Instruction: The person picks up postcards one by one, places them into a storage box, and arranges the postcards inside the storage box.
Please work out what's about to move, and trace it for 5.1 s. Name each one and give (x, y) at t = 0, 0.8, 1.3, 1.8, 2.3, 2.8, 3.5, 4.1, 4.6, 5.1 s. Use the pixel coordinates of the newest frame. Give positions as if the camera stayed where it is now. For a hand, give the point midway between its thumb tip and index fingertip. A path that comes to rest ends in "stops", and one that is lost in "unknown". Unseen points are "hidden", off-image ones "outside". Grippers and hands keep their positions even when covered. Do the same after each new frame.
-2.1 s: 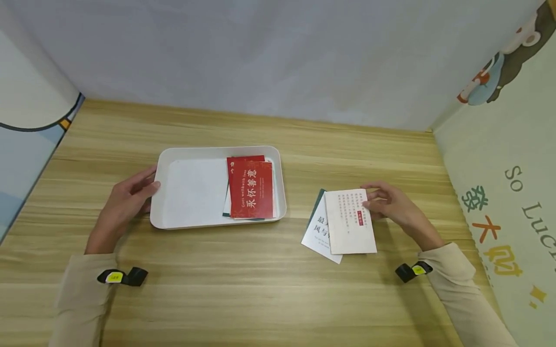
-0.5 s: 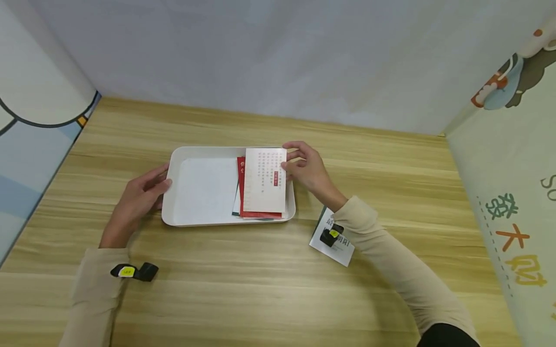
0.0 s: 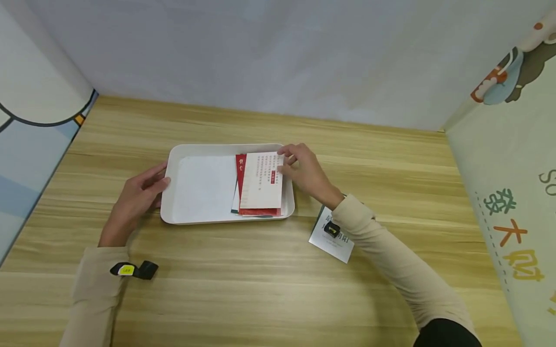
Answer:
white postcard with black text: (334, 233) (334, 233) (334, 233) (334, 233) (338, 226) (341, 223) (347, 211) (350, 208) (349, 208) (347, 200)
right hand: (276, 161) (320, 183) (334, 194) (347, 208) (348, 211) (351, 210) (359, 194) (360, 191) (359, 187) (355, 180)

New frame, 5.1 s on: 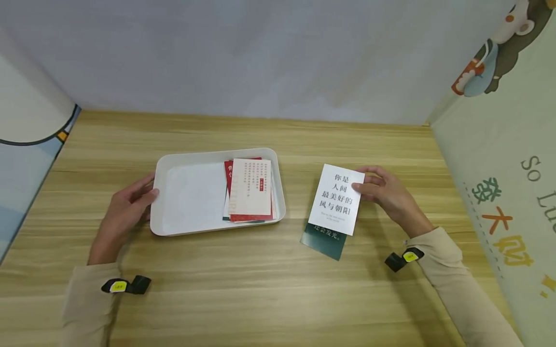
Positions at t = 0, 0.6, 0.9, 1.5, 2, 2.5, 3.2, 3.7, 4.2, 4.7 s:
white postcard with black text: (337, 200) (299, 181) (275, 179) (261, 177) (253, 181) (252, 184) (248, 188) stops
right hand: (345, 179) (312, 161) (288, 158) (274, 157) (263, 157) (261, 159) (279, 157) (302, 173) (318, 191) (336, 205)

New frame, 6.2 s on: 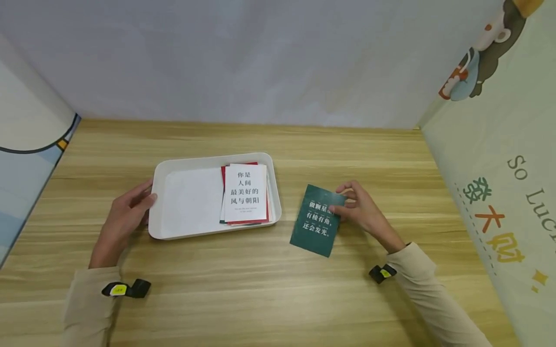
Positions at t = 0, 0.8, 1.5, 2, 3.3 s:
dark green postcard: (318, 221) (316, 206) (285, 188) (258, 180) hidden
right hand: (327, 199) (322, 183) (291, 165) (266, 160) unknown

